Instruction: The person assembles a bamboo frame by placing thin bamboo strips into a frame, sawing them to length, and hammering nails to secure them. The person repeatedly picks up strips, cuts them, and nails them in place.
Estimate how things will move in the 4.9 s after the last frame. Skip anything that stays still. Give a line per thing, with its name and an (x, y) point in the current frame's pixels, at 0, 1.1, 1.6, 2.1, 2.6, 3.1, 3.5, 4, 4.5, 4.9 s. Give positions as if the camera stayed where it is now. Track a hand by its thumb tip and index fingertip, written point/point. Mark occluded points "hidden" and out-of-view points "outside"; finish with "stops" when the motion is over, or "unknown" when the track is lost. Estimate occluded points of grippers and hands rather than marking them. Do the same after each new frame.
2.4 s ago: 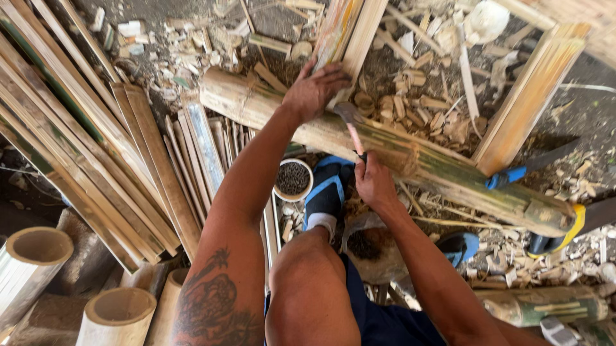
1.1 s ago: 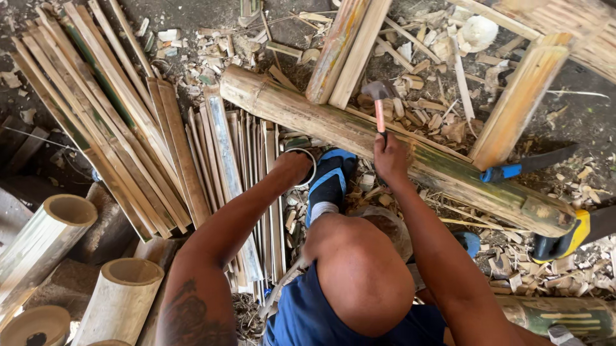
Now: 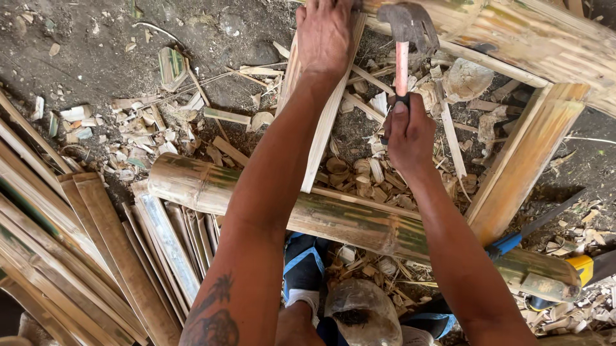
claw hammer with pink and black handle: (401, 77) (393, 64) (374, 59) (363, 165) (355, 218) (357, 214) (355, 201) (327, 186) (359, 211) (329, 183)
left hand: (336, 13)/(341, 0) (341, 91)/(346, 43) (336, 89)/(343, 47) (324, 141)/(323, 117) (268, 265)/(268, 262) (258, 270)/(271, 262) (301, 112)/(305, 112) (314, 100)/(314, 93) (320, 129)/(273, 73) (322, 128)/(267, 75)
right hand: (401, 104)/(393, 108) (395, 90)/(386, 86) (385, 89)/(383, 91) (371, 154)/(360, 164) (358, 182)/(354, 187) (357, 182)/(354, 187) (360, 182)/(354, 186) (345, 173)/(345, 176) (358, 170)/(354, 162) (346, 171)/(349, 158)

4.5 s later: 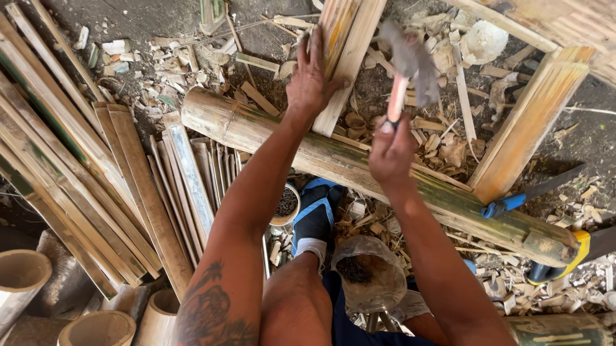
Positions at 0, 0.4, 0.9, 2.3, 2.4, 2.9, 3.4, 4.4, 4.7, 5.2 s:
claw hammer with pink and black handle: (396, 104) (368, 88) (383, 101) (396, 123) stops
green-backed bamboo strip: hidden hidden hidden hidden hidden hidden hidden (214, 225) (230, 231) (283, 129)
left hand: (346, 82)/(312, 20) (349, 81)/(306, 23) (345, 85)/(303, 30) (157, 260)/(126, 250) (159, 268)/(118, 262) (255, 264)/(218, 232) (257, 262)/(238, 237) (206, 234)/(203, 228) (226, 231)/(223, 219) (323, 165)/(346, 142)
right hand: (383, 110)/(379, 106) (369, 117)/(372, 108) (375, 107)/(377, 101) (318, 204)/(312, 172) (316, 205)/(310, 173) (314, 209)/(307, 175) (320, 207)/(311, 175) (322, 210)/(315, 179) (319, 212)/(313, 182) (422, 159)/(421, 142)

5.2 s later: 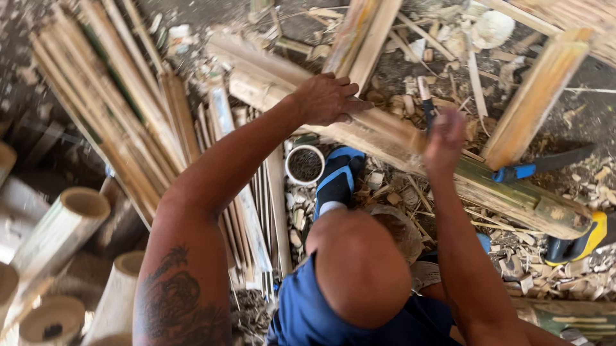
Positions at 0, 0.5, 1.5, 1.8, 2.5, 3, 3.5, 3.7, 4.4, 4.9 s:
blue-handled machete: (539, 166) (539, 166) (539, 166) (539, 166) (539, 166) (537, 163) (601, 234) (612, 225) (529, 199) (526, 205)
green-backed bamboo strip: (318, 91) (393, 60) (391, 63) (388, 65) (388, 58) (416, 32) (454, 148) (488, 185) (490, 203) (492, 206)
left hand: (351, 123)/(372, 104) (366, 85)/(394, 99) (371, 98)/(394, 95) (372, 103)/(388, 94) (367, 104)/(382, 93) (432, 100)/(431, 85) (505, 160)/(487, 149) (536, 195)/(515, 176) (536, 211)/(513, 193) (452, 202)/(485, 186)
right hand: (441, 118)/(441, 108) (364, 123)/(366, 130) (362, 127)/(369, 132) (360, 127)/(361, 135) (382, 122)/(382, 132) (513, 157)/(564, 166) (609, 240)/(606, 237) (565, 256)/(582, 257) (522, 246)/(532, 252) (531, 247)/(535, 253)

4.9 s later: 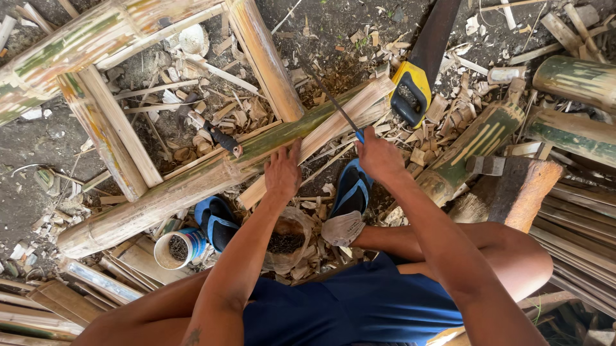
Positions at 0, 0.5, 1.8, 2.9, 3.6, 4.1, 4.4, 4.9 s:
blue-handled machete: (342, 111) (357, 79) (368, 108) (325, 91) (318, 105) stops
green-backed bamboo strip: (316, 142) (354, 98) (350, 122) (247, 146) (145, 129) (137, 123) (143, 122) (137, 126)
left hand: (292, 169)/(296, 136) (319, 164)/(319, 141) (340, 179)/(340, 182) (244, 159)/(244, 126) (280, 246)/(279, 241) (190, 264)/(192, 266) (196, 258)/(198, 260) (192, 263)/(195, 265)
right hand: (359, 144)/(369, 142) (365, 129)/(376, 123) (367, 129)/(380, 116) (303, 129)/(297, 110) (166, 164)/(174, 148) (163, 161)/(174, 144) (165, 160)/(176, 142) (162, 161)/(169, 154)

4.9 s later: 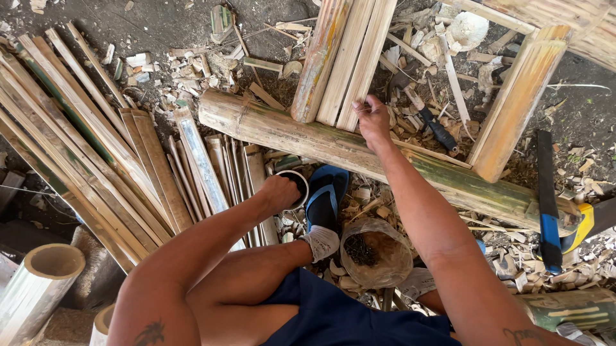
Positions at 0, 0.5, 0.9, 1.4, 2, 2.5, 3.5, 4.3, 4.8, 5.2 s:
claw hammer with pink and black handle: (423, 110) (423, 110) (423, 110) (429, 101) (379, 164) (388, 166) (395, 159) (380, 149) (392, 125) (422, 46)
left hand: (288, 198)/(286, 200) (323, 123)/(324, 122) (343, 114)/(352, 110) (343, 124)/(348, 121) (342, 125)/(351, 118) (332, 119)/(349, 113) (331, 115)/(360, 100) (292, 193)/(291, 194) (329, 137)/(329, 138) outside
right hand: (352, 102)/(357, 100) (352, 100)/(356, 101) (357, 103)/(366, 90) (435, 122)/(444, 112) (381, 177)/(386, 173) (391, 186)/(398, 170) (393, 169)/(395, 159) (381, 167)/(390, 167) (392, 140)/(395, 147) (421, 62)/(421, 72)

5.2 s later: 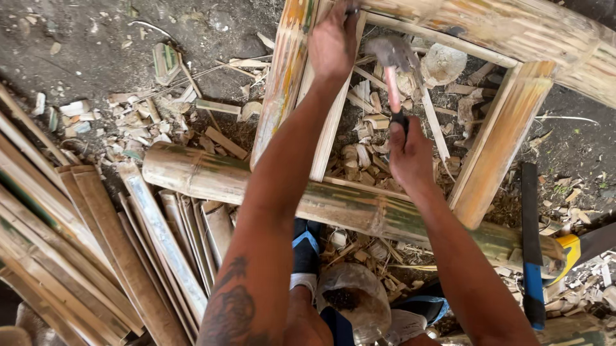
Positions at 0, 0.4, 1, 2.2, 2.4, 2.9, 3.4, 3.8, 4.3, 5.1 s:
claw hammer with pink and black handle: (395, 101) (399, 73) (425, 67) (400, 51) (415, 121) (394, 133) stops
pale bamboo strip: (220, 235) (220, 235) (220, 235) (220, 235) (220, 235) (220, 235) (230, 293) (203, 263) (288, 142) (357, 119)
left hand: (350, 15)/(349, 10) (347, 13)/(343, 14) (354, 95)/(341, 51) (343, 92)/(336, 50) (346, 102)/(333, 60) (205, 217)/(203, 214) (215, 279)/(214, 277) (202, 274)/(177, 250) (319, 199)/(347, 192) (343, 144)/(373, 149)
right hand: (393, 124)/(394, 130) (397, 81)/(399, 84) (422, 87)/(419, 87) (400, 78)/(405, 76) (409, 150)/(417, 147) (317, 219)/(315, 209) (295, 273)/(290, 265) (316, 269)/(313, 261) (371, 215)/(371, 198) (334, 204)/(328, 206)

